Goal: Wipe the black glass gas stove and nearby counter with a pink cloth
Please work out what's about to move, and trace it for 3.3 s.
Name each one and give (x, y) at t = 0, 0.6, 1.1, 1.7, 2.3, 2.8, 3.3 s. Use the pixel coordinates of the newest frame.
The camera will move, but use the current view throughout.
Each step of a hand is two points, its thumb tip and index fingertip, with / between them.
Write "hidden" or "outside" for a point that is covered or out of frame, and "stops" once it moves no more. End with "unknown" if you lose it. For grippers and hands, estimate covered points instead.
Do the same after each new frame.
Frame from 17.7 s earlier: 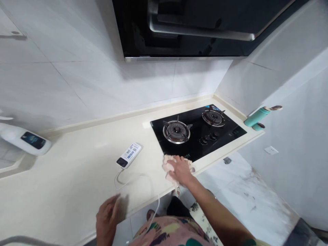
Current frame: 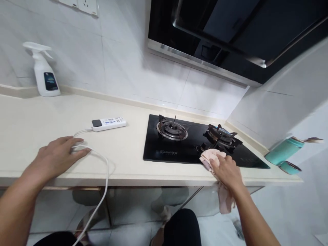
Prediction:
pink cloth: (218, 169) (163, 160) (179, 150) (192, 142) (172, 166) (148, 143) (127, 166)
left hand: (86, 147)/(81, 143) (84, 150)/(82, 144) (84, 150)/(82, 144) (83, 150)/(82, 144) (85, 152)/(83, 145) (84, 150)/(84, 146) (68, 142)/(73, 137)
right hand: (213, 160)/(217, 156) (156, 156)/(154, 151) unknown

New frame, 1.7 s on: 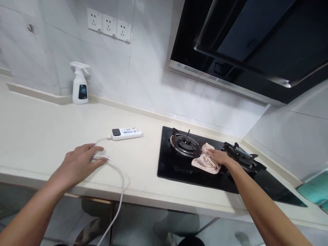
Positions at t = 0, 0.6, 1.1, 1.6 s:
pink cloth: (207, 159) (188, 186) (162, 155) (143, 179)
left hand: (104, 156)/(102, 150) (105, 158)/(103, 151) (105, 157)/(104, 152) (94, 147)/(98, 142)
right hand: (207, 151)/(205, 152) (186, 181)/(184, 170) (149, 141)/(152, 138) (121, 176)/(126, 160)

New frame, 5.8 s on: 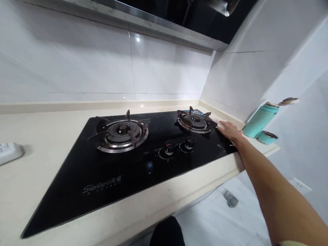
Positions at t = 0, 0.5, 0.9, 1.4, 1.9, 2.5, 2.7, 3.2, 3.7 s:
pink cloth: (220, 123) (232, 150) (121, 207) hidden outside outside (111, 239) outside outside
right hand: (218, 126)/(220, 122) (224, 148)/(224, 143) (106, 242)/(113, 215) unknown

